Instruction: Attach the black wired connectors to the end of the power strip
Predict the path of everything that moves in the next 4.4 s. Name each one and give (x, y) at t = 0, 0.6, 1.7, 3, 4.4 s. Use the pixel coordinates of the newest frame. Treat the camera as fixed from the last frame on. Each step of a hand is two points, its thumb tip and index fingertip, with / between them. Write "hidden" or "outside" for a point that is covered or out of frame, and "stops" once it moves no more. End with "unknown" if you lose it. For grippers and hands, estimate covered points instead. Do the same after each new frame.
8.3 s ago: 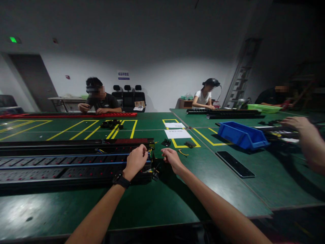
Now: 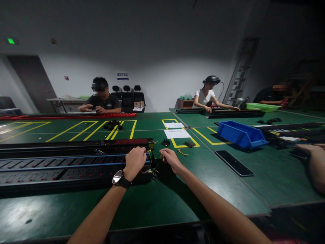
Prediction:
left hand: (144, 153)/(145, 153) (146, 148)/(146, 150) (147, 149)/(147, 148) (150, 148)/(152, 147) (149, 149)/(149, 147)
right hand: (160, 152)/(159, 153) (161, 151)/(160, 152) (161, 151)/(160, 152) (159, 154)/(154, 148) (158, 153)/(156, 150)

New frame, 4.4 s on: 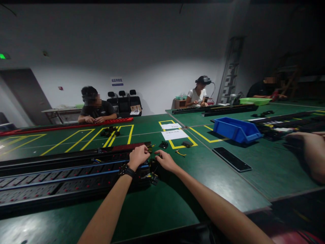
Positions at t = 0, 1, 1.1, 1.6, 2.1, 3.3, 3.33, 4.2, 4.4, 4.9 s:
black square end cap: (186, 144) (185, 144) (185, 144) (185, 146) (171, 142) (153, 158) (153, 158) (157, 161) stops
right hand: (157, 156)/(154, 154) (188, 145)/(187, 144) (188, 144)/(187, 144) (189, 145)/(190, 142) (175, 144)/(173, 143) (160, 163)/(149, 152) (160, 163)/(149, 152) (161, 158)/(157, 153) (162, 160)/(159, 156) (161, 160)/(159, 157)

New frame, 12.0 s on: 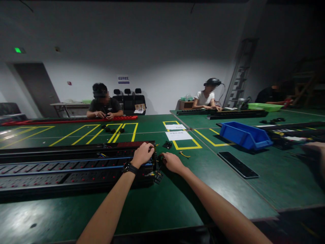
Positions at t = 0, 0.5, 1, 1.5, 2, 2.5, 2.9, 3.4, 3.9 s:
short yellow wire: (185, 155) (185, 155) (185, 155) (180, 148) (176, 153) (167, 154) (165, 148) (157, 146) (157, 146)
right hand: (164, 159)/(161, 157) (164, 159)/(161, 158) (164, 160)/(161, 157) (179, 148)/(179, 147) (178, 153)/(175, 154) (164, 150)/(162, 148) (162, 142)/(161, 142) (158, 148)/(157, 144) (158, 146)/(157, 144)

